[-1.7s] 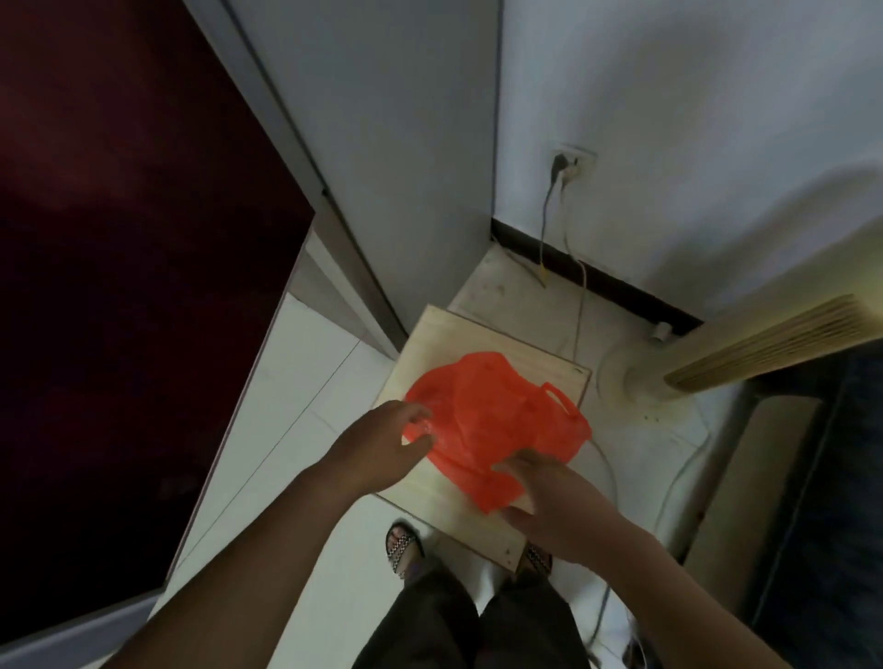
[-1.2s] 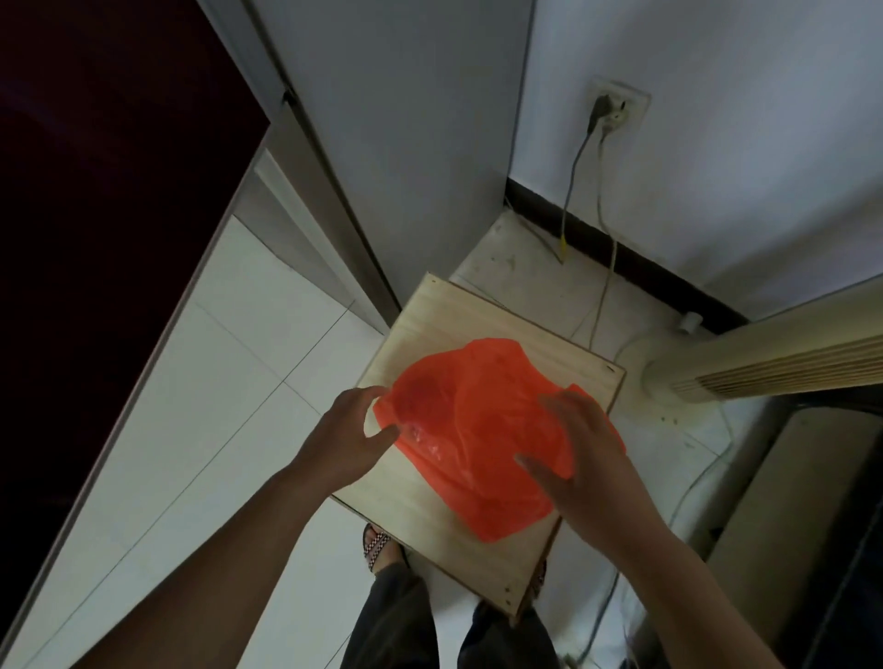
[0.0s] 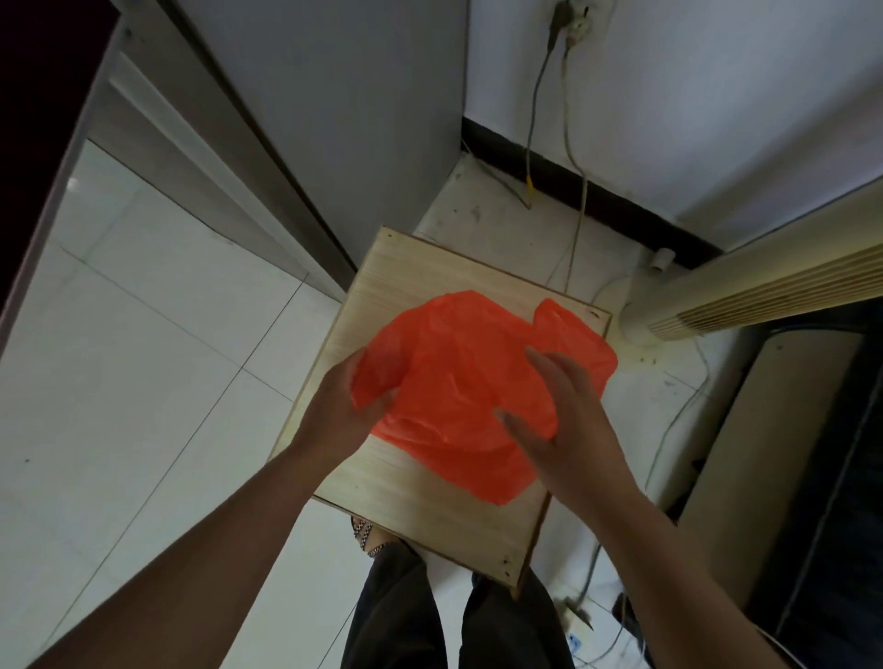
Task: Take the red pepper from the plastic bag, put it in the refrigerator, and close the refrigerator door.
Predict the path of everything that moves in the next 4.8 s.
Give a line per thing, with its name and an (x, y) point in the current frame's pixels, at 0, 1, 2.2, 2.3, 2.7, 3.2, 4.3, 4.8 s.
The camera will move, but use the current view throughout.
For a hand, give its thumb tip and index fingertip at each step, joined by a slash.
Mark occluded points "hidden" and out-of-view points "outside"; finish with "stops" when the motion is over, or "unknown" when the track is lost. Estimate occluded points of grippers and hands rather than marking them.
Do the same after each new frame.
red plastic bag: (476, 393) (460, 411) (515, 382) (503, 379) (495, 397) (506, 384) (498, 353) (498, 353)
red bell pepper: hidden hidden (448, 398) (448, 398) (448, 398) (441, 401) outside hidden
left hand: (407, 386)/(380, 344) (408, 409)/(383, 364) (434, 433)/(433, 367) (429, 446)/(413, 372) (416, 471)/(403, 402) (418, 467)/(403, 399) (563, 653)/(525, 519) unknown
right hand: (496, 408)/(529, 337) (481, 447)/(500, 389) (449, 419)/(459, 367) (468, 421)/(487, 370) (492, 446)/(524, 375) (430, 421)/(457, 368) outside/(602, 538) unknown

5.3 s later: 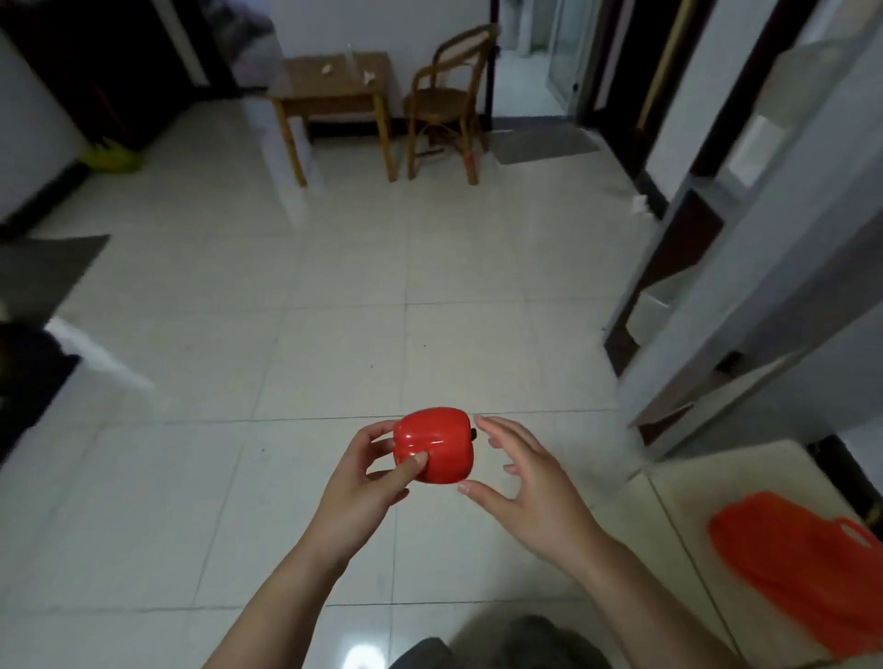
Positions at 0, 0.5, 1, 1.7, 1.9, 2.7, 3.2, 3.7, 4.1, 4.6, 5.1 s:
red bell pepper: (433, 444) (332, 323) (414, 171) (601, 93) (671, 92) outside outside outside outside outside outside
left hand: (425, 453)/(408, 420) (322, 329)/(309, 313) (408, 174)/(401, 169) (594, 89)/(598, 94) (655, 98)/(667, 100) outside outside outside outside outside outside
right hand: (456, 481)/(469, 413) (349, 351)/(357, 303) (421, 190)/(435, 161) (588, 108)/(626, 85) (655, 100)/(701, 83) outside outside outside outside outside outside

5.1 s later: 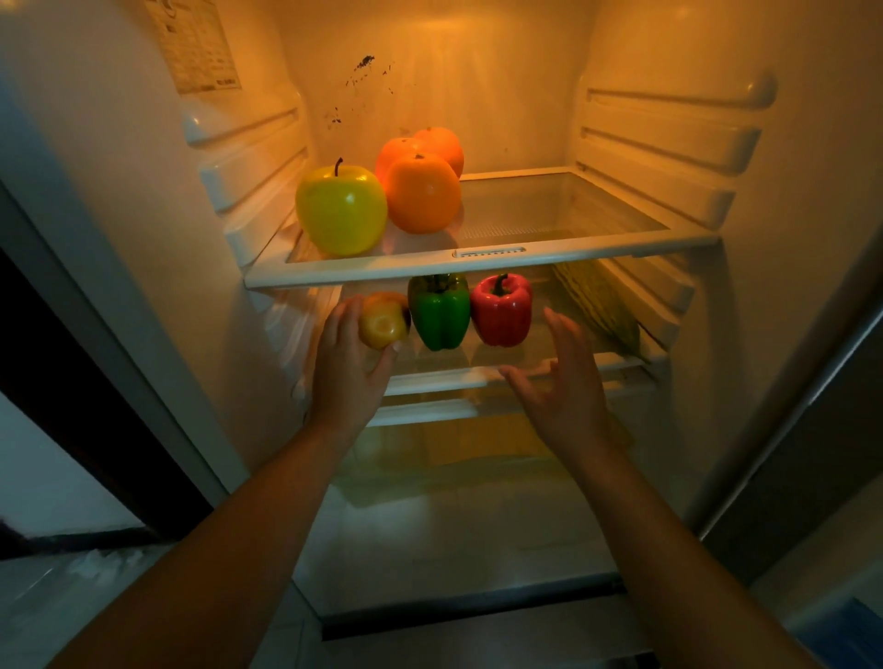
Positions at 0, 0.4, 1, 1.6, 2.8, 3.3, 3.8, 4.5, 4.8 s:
dark red upper refrigerator door: (844, 614) (844, 614) (844, 614) (844, 614) (844, 614) outside (699, 510) (550, 286) (507, 278)
left hand: (395, 346)/(360, 298) (407, 466)/(395, 410) outside/(406, 637) unknown
right hand: (499, 368)/(544, 308) (510, 473)/(533, 414) outside/(517, 637) unknown

